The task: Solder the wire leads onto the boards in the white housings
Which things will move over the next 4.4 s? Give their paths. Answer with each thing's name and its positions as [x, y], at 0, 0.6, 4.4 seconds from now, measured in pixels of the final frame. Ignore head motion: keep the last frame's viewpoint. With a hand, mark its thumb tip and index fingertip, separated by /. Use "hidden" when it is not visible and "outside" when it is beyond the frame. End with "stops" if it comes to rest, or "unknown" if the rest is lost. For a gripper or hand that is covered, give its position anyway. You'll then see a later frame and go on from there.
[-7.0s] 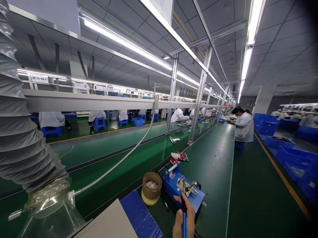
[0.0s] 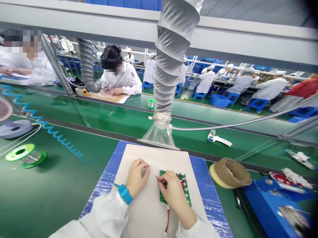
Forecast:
strand of solder wire: [148, 148] [132, 124] [137, 147]
left hand: [146, 170]/[149, 169] [125, 139]/[127, 138] [164, 178]/[164, 168]
right hand: [160, 181]/[157, 183] [165, 175]/[162, 168] [179, 165]/[178, 162]

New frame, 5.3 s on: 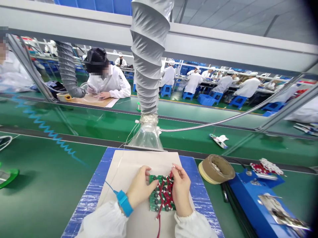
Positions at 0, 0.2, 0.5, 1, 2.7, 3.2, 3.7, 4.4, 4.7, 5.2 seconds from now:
green circuit board panel: [161, 193] [163, 194] [162, 196] [156, 170] [158, 172] [157, 168] [153, 187] [157, 190] [157, 196] [156, 200]
bunch of red wire leads: [165, 193] [167, 194] [167, 195] [151, 173] stops
red wire lead with white connectors: [172, 173] [173, 172] [169, 171] [162, 176] hidden hidden [163, 203] [160, 205] [161, 206] [162, 208]
left hand: [155, 181]/[151, 171] [154, 179]/[150, 171] [158, 182]/[157, 178] [147, 173]/[151, 169] [151, 181]/[159, 171] [151, 186]/[161, 174] [153, 187]/[162, 180] [152, 191]/[163, 187] [154, 199]/[163, 187] [159, 206]/[162, 194]
right hand: [173, 167]/[174, 165] [174, 167]/[175, 165] [170, 168]/[170, 164] [164, 176]/[164, 174] unknown

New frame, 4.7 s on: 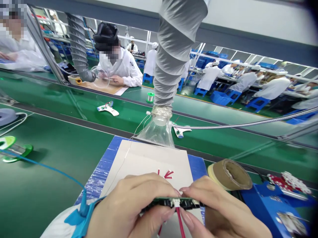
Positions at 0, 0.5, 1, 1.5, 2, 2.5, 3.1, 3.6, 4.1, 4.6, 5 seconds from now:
green circuit board panel: [171, 204] [172, 209] [172, 210] [174, 213] [176, 213] [176, 214] [174, 211] [171, 204] [157, 196] [152, 194] [151, 187]
red wire lead with white connectors: [179, 220] [180, 223] [182, 225] [184, 227] [184, 227] [184, 228] [182, 226] [180, 222] [160, 180] [154, 179] [153, 173]
left hand: [171, 209]/[184, 198] [180, 224]/[182, 207] [181, 221]/[180, 206] [183, 225]/[180, 210] [183, 228]/[182, 212] [180, 225]/[179, 210] [176, 219]/[182, 211] [182, 211]/[182, 204] [157, 168]/[163, 175] [152, 170]/[156, 175] [151, 167]/[154, 171]

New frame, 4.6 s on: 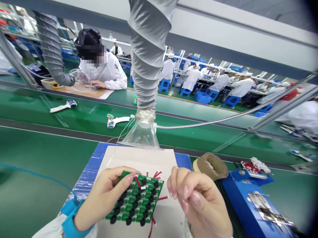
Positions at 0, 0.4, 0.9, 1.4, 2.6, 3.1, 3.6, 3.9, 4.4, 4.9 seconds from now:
green circuit board panel: [136, 199] [136, 192] [135, 190] [135, 190] [135, 190] [135, 190] [135, 190] [135, 190] [136, 190] [134, 187]
red wire lead with white connectors: [138, 183] [138, 178] [138, 177] [138, 177] [140, 178] [140, 179] [139, 179] [140, 179] [140, 179] [137, 176]
left hand: [135, 174]/[140, 179] [136, 171]/[140, 175] [135, 170]/[138, 174] [136, 171]/[139, 174] [136, 172]/[140, 174] [136, 172]/[140, 175] [136, 173]/[140, 175] [136, 173]/[140, 175] [136, 173]/[141, 175] [134, 170]/[138, 172]
right hand: [195, 195]/[187, 199] [190, 199]/[184, 202] [183, 199]/[180, 199] [180, 201]/[177, 201] [172, 214]/[171, 221] [170, 215]/[168, 223] [174, 199]/[184, 231] [176, 215]/[167, 222] [181, 223]/[172, 235] [161, 181]/[166, 194]

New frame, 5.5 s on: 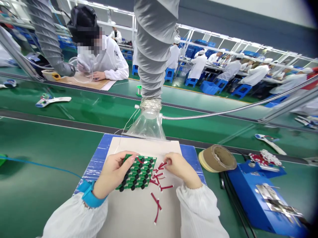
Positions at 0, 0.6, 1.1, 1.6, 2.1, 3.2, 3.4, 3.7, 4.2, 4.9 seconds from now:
green circuit board panel: [137, 173] [137, 172] [142, 171] [151, 169] [155, 176] [153, 163] [151, 165] [152, 167] [154, 176] [157, 188]
red wire lead with white connectors: [140, 161] [141, 161] [144, 167] [157, 172] [165, 159] [172, 165] [172, 165] [172, 172] [175, 192] [172, 200]
red wire lead with white connectors: [162, 165] [163, 169] [170, 186] [168, 180] [159, 165] [157, 167] [157, 167] [169, 179] [170, 198] [159, 206]
left hand: [136, 156]/[139, 158] [137, 155]/[140, 158] [135, 160]/[141, 158] [143, 162]/[151, 155] [152, 158]/[162, 155] [151, 167]/[165, 161] [153, 167]/[161, 167] [152, 166]/[159, 169] [153, 179]/[167, 176] [150, 186]/[143, 195]
right hand: [171, 166]/[165, 165] [161, 174]/[160, 163] [167, 171]/[164, 173] [165, 185]/[162, 189] [165, 168]/[159, 167] [165, 176]/[159, 168] [164, 175]/[159, 169] [165, 170]/[162, 169] [165, 176]/[161, 169] [162, 185]/[166, 197]

